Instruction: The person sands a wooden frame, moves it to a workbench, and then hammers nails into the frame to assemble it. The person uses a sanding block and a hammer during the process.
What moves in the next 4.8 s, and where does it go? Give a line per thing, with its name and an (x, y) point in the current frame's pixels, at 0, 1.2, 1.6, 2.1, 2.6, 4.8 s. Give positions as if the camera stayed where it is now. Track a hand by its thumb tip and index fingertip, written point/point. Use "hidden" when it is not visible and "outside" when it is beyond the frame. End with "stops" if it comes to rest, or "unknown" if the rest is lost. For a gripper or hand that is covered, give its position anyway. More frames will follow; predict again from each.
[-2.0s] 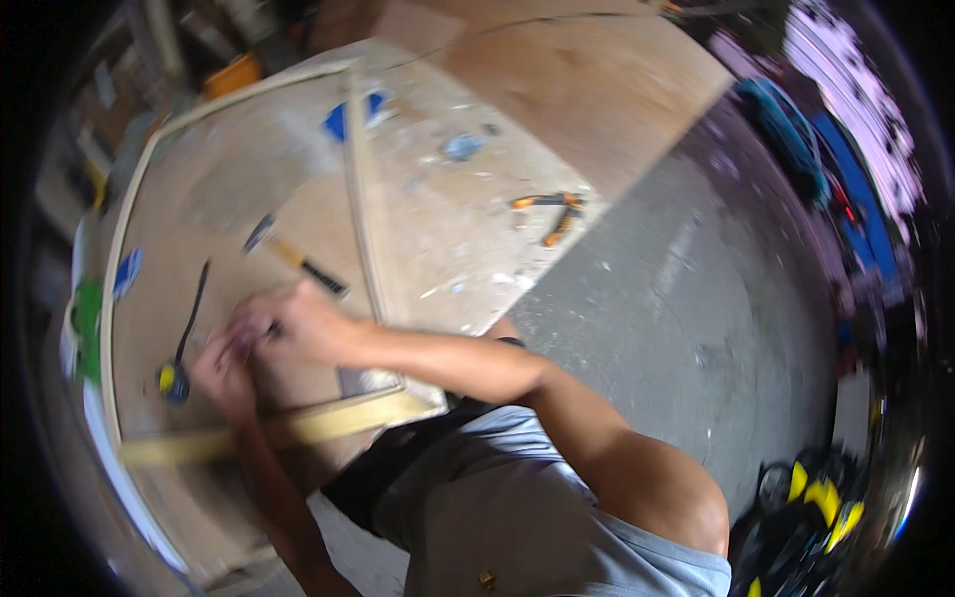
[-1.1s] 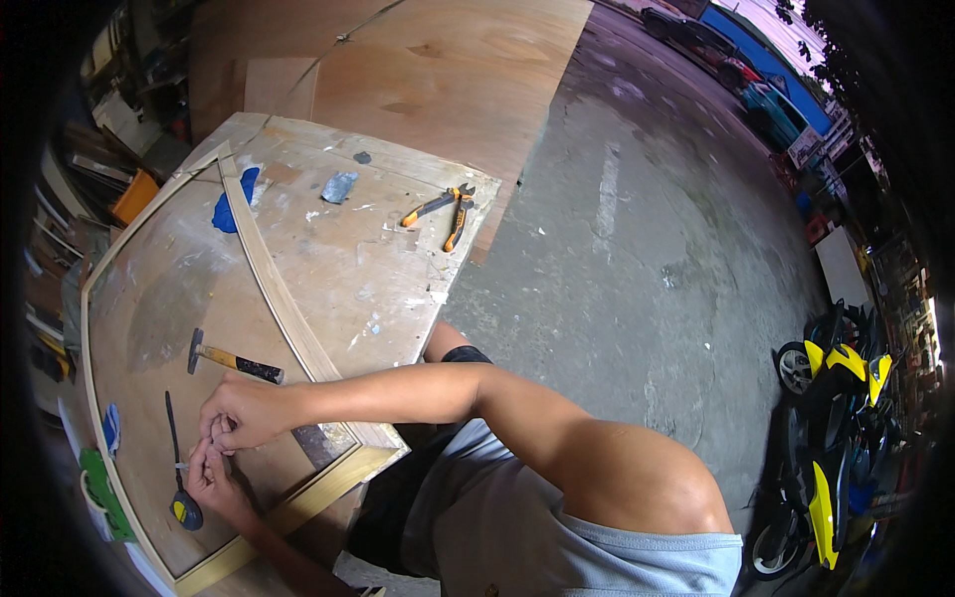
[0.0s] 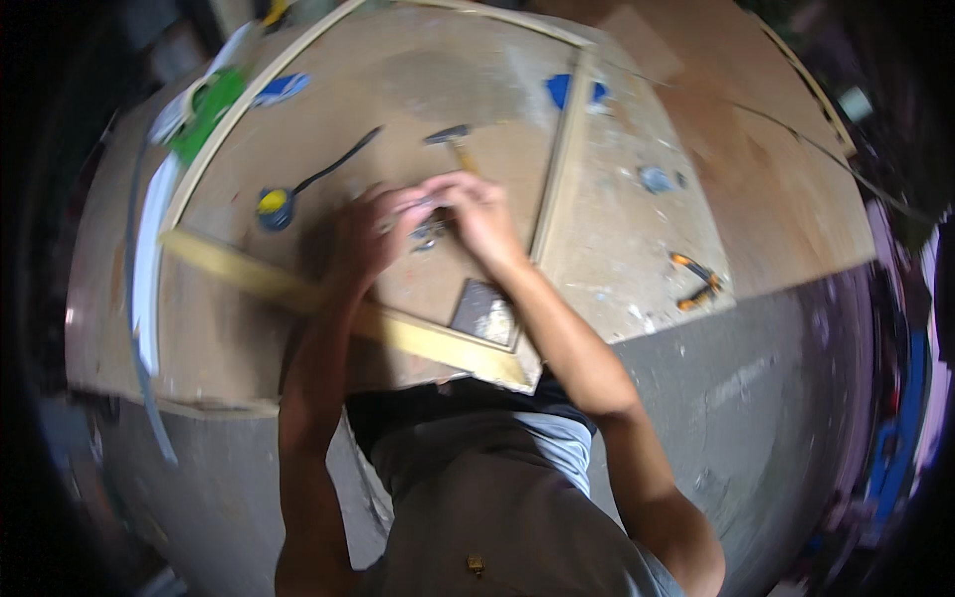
wooden-handled hammer: (463, 155) (463, 155) (463, 155) (463, 155) (463, 155) (486, 147)
small metal nail: (428, 201) hidden (431, 207) (429, 210) (425, 203) (513, 359)
left hand: (416, 209)/(417, 191) (398, 209)/(402, 191) (416, 219)/(417, 200) (421, 218)/(424, 200) (414, 211)/(417, 192) (503, 362)/(503, 356)
right hand: (441, 194)/(428, 188) (424, 207)/(419, 199) (437, 208)/(430, 198) (442, 207)/(435, 195) (437, 194)/(428, 184) (482, 153)/(491, 140)

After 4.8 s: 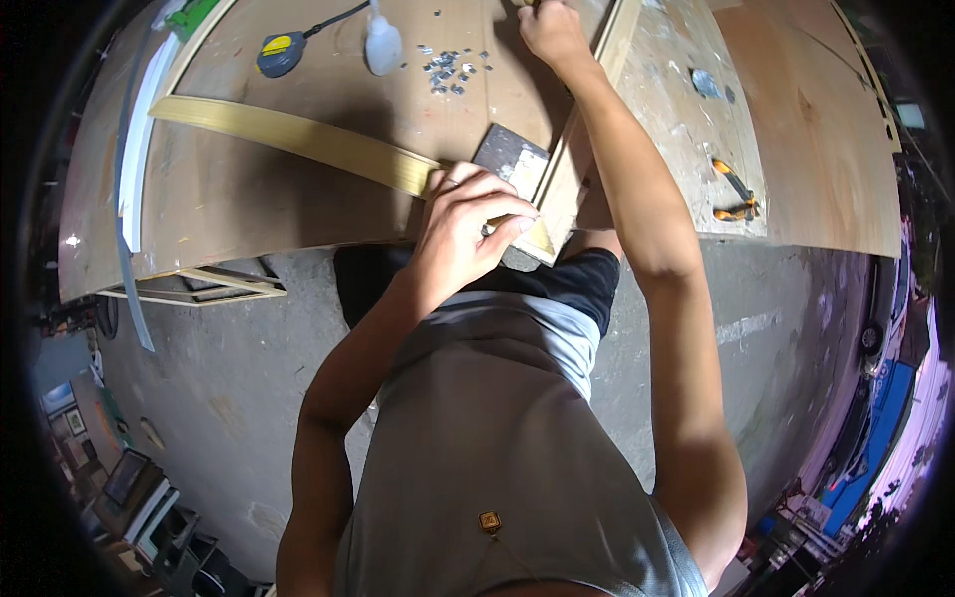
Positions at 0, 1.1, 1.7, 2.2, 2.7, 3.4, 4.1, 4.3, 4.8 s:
wooden-handled hammer: (527, 6) (594, 275) (616, 286) (607, 280) (602, 280) (596, 276) (617, 275) (613, 278) (595, 280)
small metal nail: (534, 218) (544, 235) stops
left hand: (522, 220)/(522, 212) (528, 239)/(535, 231) stops
right hand: (522, 11)/(532, 2) (610, 320)/(619, 275) (614, 325)/(630, 286) (610, 323)/(624, 284) (607, 323)/(617, 281) (606, 322)/(617, 281) (613, 323)/(625, 281) (612, 324)/(620, 285) (603, 321)/(613, 280)

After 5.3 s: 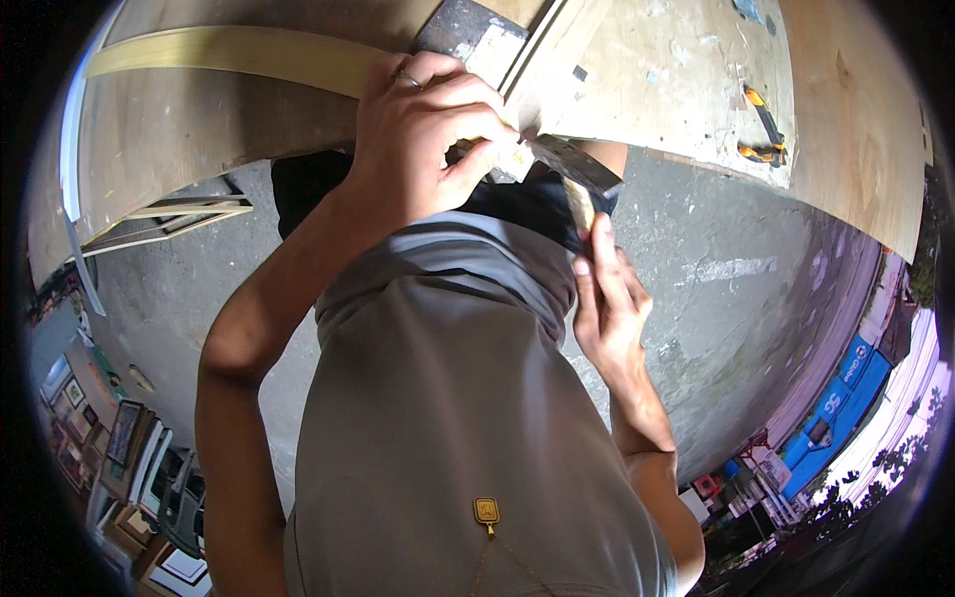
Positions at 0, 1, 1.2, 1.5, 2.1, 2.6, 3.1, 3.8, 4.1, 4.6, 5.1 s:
wooden-handled hammer: (582, 207) (585, 206) (610, 221) (590, 204) (591, 205) (573, 200) (727, 336) (601, 202) (689, 233) (626, 195) (565, 196)
left hand: (495, 145)/(497, 137) (491, 143)/(492, 133) (495, 144)/(494, 132) (496, 146)/(495, 122) (488, 170)/(486, 132) stops
right hand: (585, 270)/(603, 231) (585, 265)/(607, 219) (589, 268)/(614, 226) (583, 262)/(608, 210) (592, 266)/(611, 219) (597, 273)/(607, 228) (620, 290)/(613, 269) (601, 273)/(627, 223) (620, 282)/(618, 271) (619, 281)/(632, 242) (593, 266)/(603, 229)

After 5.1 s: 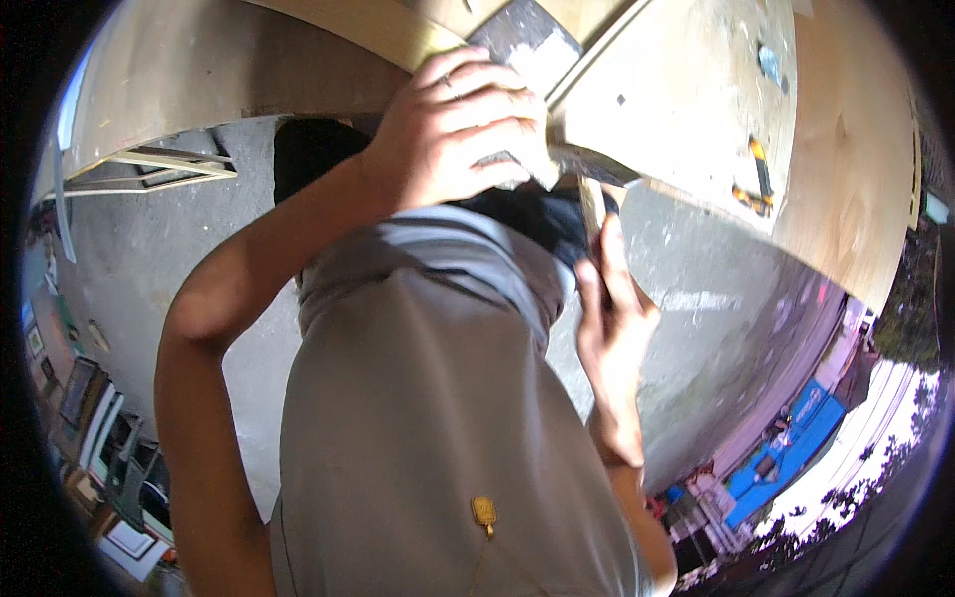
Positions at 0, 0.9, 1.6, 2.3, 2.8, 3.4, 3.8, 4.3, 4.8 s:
wooden-handled hammer: (592, 212) (696, 239) (659, 236) (667, 222) (650, 196) (603, 220) (586, 233) stops
left hand: (519, 166)/(526, 131) (499, 116)/(534, 91) outside outside (535, 145)/(551, 141) (533, 138)/(542, 131) stops
right hand: (610, 282)/(622, 249) (666, 273)/(712, 230) (613, 269)/(606, 269) (596, 259)/(603, 249) (581, 246)/(599, 220) (586, 281)/(608, 239) (577, 290)/(608, 242) stops

